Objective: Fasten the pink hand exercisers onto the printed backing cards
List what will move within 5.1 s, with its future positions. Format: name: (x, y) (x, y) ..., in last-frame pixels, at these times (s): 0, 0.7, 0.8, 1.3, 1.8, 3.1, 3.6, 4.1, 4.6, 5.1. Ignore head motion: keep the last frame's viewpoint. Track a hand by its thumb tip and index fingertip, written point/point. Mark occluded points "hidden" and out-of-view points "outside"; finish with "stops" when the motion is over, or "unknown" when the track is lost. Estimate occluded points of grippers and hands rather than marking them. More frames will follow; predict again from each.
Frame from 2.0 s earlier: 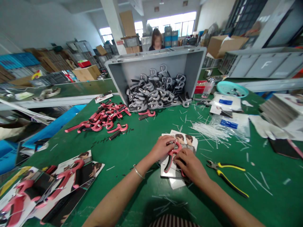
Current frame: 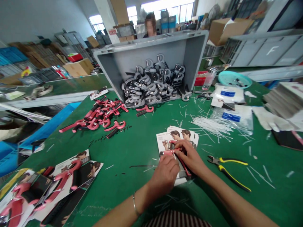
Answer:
pink and black hand exerciser: (174, 155) (174, 154) (175, 155) (174, 153) (175, 154) (175, 153) (165, 154) (174, 142) (171, 143) (170, 149)
printed backing card: (173, 158) (174, 159) (174, 159) (174, 159) (174, 159) (174, 159) (164, 160) (173, 149) (170, 148) (170, 157)
yellow-handled cutting pliers: (222, 164) (222, 164) (222, 164) (222, 164) (222, 164) (222, 164) (221, 165) (210, 156) (187, 148) (187, 154)
left hand: (179, 167)/(180, 169) (167, 171)/(165, 170) (165, 171)/(165, 170) (169, 168)/(171, 170) (169, 168)/(170, 170) (169, 172)/(168, 163) (151, 162)/(151, 157) (169, 148)/(166, 147) (168, 148)/(165, 145) (163, 149)/(164, 150)
right hand: (176, 150)/(175, 149) (174, 172)/(174, 173) (175, 170)/(174, 172) (172, 165)/(172, 167) (173, 169)/(174, 171) (173, 171)/(170, 174) (222, 178)/(222, 157) (213, 168)/(204, 162) (192, 154)/(185, 140) (192, 159)/(185, 155)

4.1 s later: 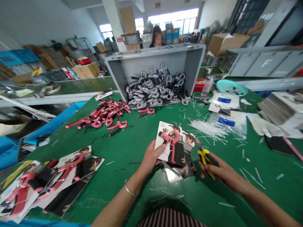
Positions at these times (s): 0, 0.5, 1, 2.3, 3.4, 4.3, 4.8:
pink and black hand exerciser: (171, 140) (169, 141) (169, 147) (156, 133) (156, 135) (105, 158) (61, 178)
printed backing card: (170, 144) (167, 144) (167, 151) (153, 132) (154, 134) (104, 160) (67, 178)
yellow-handled cutting pliers: (203, 154) (183, 147) (182, 152) (169, 156) (169, 157) (213, 174) (213, 174)
printed backing card: (186, 154) (186, 154) (186, 154) (186, 154) (186, 154) (186, 154) (178, 149)
left hand: (166, 145)/(164, 145) (165, 145)/(163, 143) (161, 145)/(162, 147) (154, 142)/(152, 136) (155, 145)/(153, 138) unknown
right hand: (205, 164)/(198, 159) (188, 152)/(182, 139) (188, 157)/(181, 153) (169, 162)/(169, 153) (169, 163)/(169, 154) (213, 168)/(210, 158) (198, 128)/(199, 128)

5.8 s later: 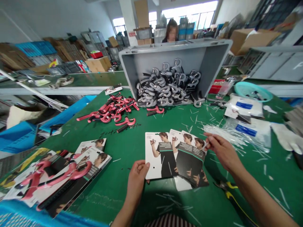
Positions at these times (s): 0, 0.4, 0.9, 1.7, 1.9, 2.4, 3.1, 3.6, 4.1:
printed backing card: (161, 155) (167, 170) (165, 165) (169, 161) (167, 167) (169, 170) (173, 171) (172, 166) (171, 165)
white zip tie: (205, 136) (186, 143) (177, 154) (176, 153) (173, 156) (174, 154) (176, 155) (176, 157) (173, 158)
left hand: (150, 162)/(146, 162) (153, 169)/(151, 169) (157, 165)/(158, 163) (164, 162)/(166, 159) (161, 172)/(161, 162) (162, 180)/(167, 176) (167, 175)/(173, 175) (169, 170)/(174, 167) (168, 170)/(171, 170)
right hand: (209, 136)/(204, 134) (183, 145)/(179, 145) (175, 154)/(172, 153) (172, 156)/(170, 156) (172, 158)/(169, 159) (173, 158)/(170, 159) (175, 157)/(172, 158) (176, 159)/(173, 159) (177, 158)/(170, 159)

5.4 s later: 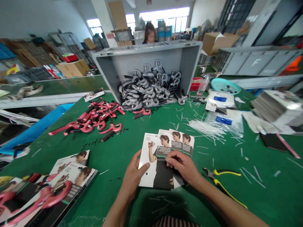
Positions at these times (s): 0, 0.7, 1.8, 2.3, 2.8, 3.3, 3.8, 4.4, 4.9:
printed backing card: (156, 160) (165, 163) (173, 178) (173, 180) (178, 189) (191, 183) (192, 187) (180, 199) (181, 201)
white zip tie: hidden (201, 129) (179, 154) (174, 159) (170, 158) (176, 152) (175, 154) (174, 158) (176, 158)
left hand: (151, 163)/(145, 150) (154, 163)/(152, 154) (154, 153)/(159, 155) (156, 154)/(160, 156) (157, 155)/(164, 159) (169, 174)/(168, 171) (165, 174)/(171, 171) (168, 171)/(171, 172) (167, 174)/(171, 176)
right hand: (169, 159)/(169, 162) (202, 130)/(202, 131) (178, 155)/(175, 152) (174, 161)/(170, 158) (167, 161)/(167, 163) (173, 154)/(175, 156) (172, 157)/(173, 157) (171, 160)/(171, 162) (171, 163)/(171, 163)

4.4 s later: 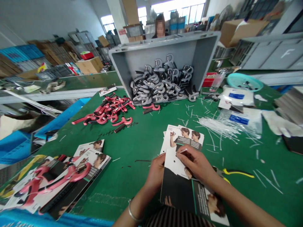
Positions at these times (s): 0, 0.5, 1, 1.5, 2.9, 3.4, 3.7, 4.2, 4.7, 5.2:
printed backing card: (187, 188) (188, 190) (190, 192) (185, 198) (180, 153) (178, 149) (180, 151) stops
white zip tie: (182, 151) (185, 151) (186, 155) (173, 159) hidden hidden hidden hidden hidden hidden
pink and black hand exerciser: (123, 123) (123, 123) (123, 123) (123, 123) (123, 123) (123, 123) (122, 123) (168, 143) (181, 153) (174, 143)
left hand: (176, 163)/(179, 164) (176, 165)/(178, 167) (175, 167)/(177, 171) (167, 162)/(171, 160) (163, 156)/(160, 155) (149, 152)/(151, 152) (122, 130)/(124, 127) (163, 161)/(163, 154) (172, 157)/(174, 145) (170, 144)/(171, 141)
right hand: (179, 153)/(179, 154) (180, 155)/(179, 156) (181, 158)/(180, 158) (177, 175)/(177, 165) (199, 158)/(196, 156) (187, 153)/(184, 146) (188, 157)/(182, 152) (174, 160)/(170, 151) (195, 158)/(187, 172) (181, 144)/(177, 141)

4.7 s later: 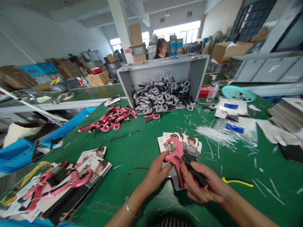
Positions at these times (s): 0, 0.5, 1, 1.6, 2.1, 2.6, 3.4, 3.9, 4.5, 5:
pink and black hand exerciser: (178, 158) (172, 149) (172, 152) (174, 154) stops
left hand: (170, 162)/(172, 151) (169, 151)/(170, 148) (169, 146)/(172, 144) (174, 152)/(177, 151) stops
right hand: (189, 161)/(182, 175) (179, 150)/(176, 148) (177, 159)/(176, 160) (176, 153)/(176, 156) stops

